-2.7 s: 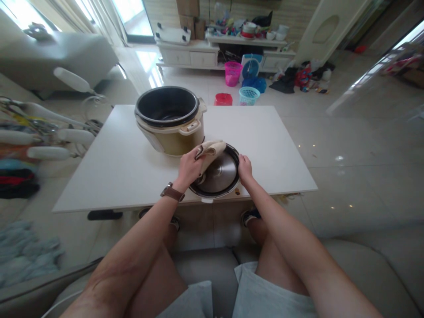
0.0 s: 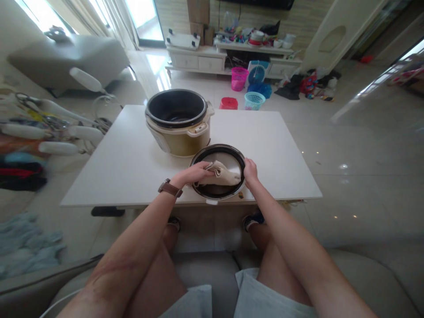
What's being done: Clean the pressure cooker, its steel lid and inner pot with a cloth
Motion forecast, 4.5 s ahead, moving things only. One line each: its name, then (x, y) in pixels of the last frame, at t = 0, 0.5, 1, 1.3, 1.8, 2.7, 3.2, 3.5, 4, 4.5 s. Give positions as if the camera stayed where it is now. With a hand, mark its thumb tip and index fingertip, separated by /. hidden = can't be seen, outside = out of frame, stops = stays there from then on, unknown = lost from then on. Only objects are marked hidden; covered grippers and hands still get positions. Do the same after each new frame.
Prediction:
beige patterned cloth: (221, 174) (213, 165) (214, 161) (215, 158) (217, 152) (240, 151) (228, 152) (216, 166) (219, 165) (239, 156)
right hand: (245, 156)/(243, 163) (246, 156)/(242, 163) (245, 156)/(242, 163) (244, 157)/(240, 162) (251, 152)/(246, 155) (245, 152)/(243, 148) (234, 170)/(227, 162) (225, 179)/(216, 169) (224, 181)/(212, 169) (242, 156)/(238, 152)

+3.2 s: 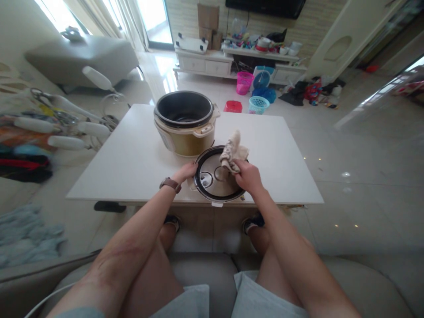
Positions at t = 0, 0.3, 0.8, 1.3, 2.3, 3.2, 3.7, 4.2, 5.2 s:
beige patterned cloth: (233, 154) (219, 167) (222, 166) (243, 158) (232, 167) (248, 154) (219, 167) (229, 165) (229, 165)
right hand: (237, 172)/(230, 164) (227, 180)/(220, 170) (226, 182)/(215, 170) (246, 158)/(242, 154) (233, 182)/(225, 166) (248, 153)/(247, 148) (221, 179)/(213, 174) (230, 167)/(227, 167) (229, 170)/(226, 167)

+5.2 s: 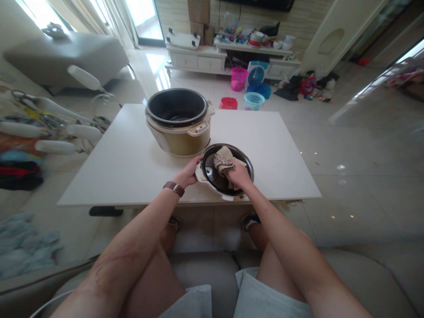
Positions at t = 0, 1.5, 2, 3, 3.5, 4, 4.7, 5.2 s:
beige patterned cloth: (226, 163) (226, 162) (225, 163) (226, 175) (225, 158) (232, 159) (233, 166) (227, 162)
right hand: (226, 168)/(223, 166) (225, 168)/(223, 165) (225, 168)/(222, 165) (236, 181)/(225, 180) (226, 169)/(219, 158) (231, 169)/(223, 162) (236, 165)/(229, 160) (229, 174)/(221, 162)

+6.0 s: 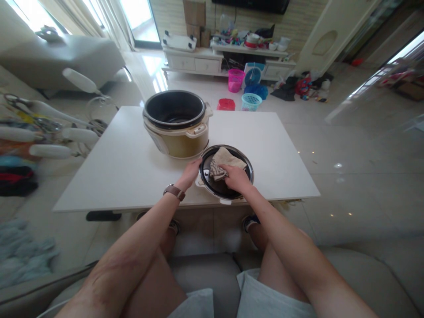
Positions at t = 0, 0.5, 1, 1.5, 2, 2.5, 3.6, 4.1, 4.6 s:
beige patterned cloth: (224, 163) (224, 163) (224, 164) (224, 163) (224, 163) (224, 163) (220, 166) (241, 158) (221, 162)
right hand: (226, 176)/(218, 166) (226, 177)/(218, 166) (226, 177)/(218, 166) (226, 177)/(218, 166) (226, 177)/(217, 166) (226, 177)/(217, 166) (225, 181)/(213, 172) (247, 157)/(241, 153) (221, 177)/(211, 166)

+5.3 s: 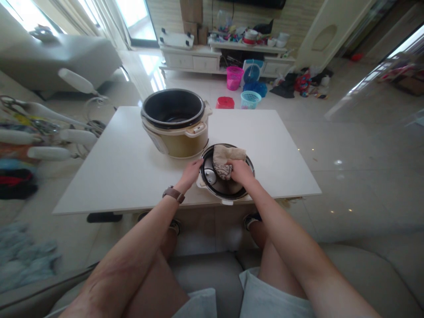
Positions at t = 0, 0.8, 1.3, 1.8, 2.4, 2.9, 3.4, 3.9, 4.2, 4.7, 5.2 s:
beige patterned cloth: (227, 160) (244, 148) (226, 163) (225, 164) (221, 169) (229, 163) (231, 167) (226, 161) stops
right hand: (231, 171)/(224, 166) (244, 156)/(239, 149) (232, 177)/(221, 168) (230, 177)/(220, 169) (230, 182)/(217, 176) (235, 175)/(228, 168) (230, 163)/(228, 158) (231, 172)/(224, 165) stops

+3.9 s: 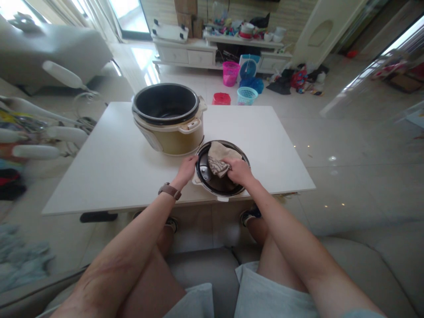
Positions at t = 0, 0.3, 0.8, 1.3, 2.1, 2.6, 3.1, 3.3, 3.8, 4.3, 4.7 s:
right hand: (227, 169)/(220, 162) (226, 171)/(218, 164) (225, 171)/(218, 164) (226, 172)/(218, 164) (226, 172)/(217, 164) (224, 177)/(211, 167) (231, 160)/(225, 153) (223, 168)/(215, 158) stops

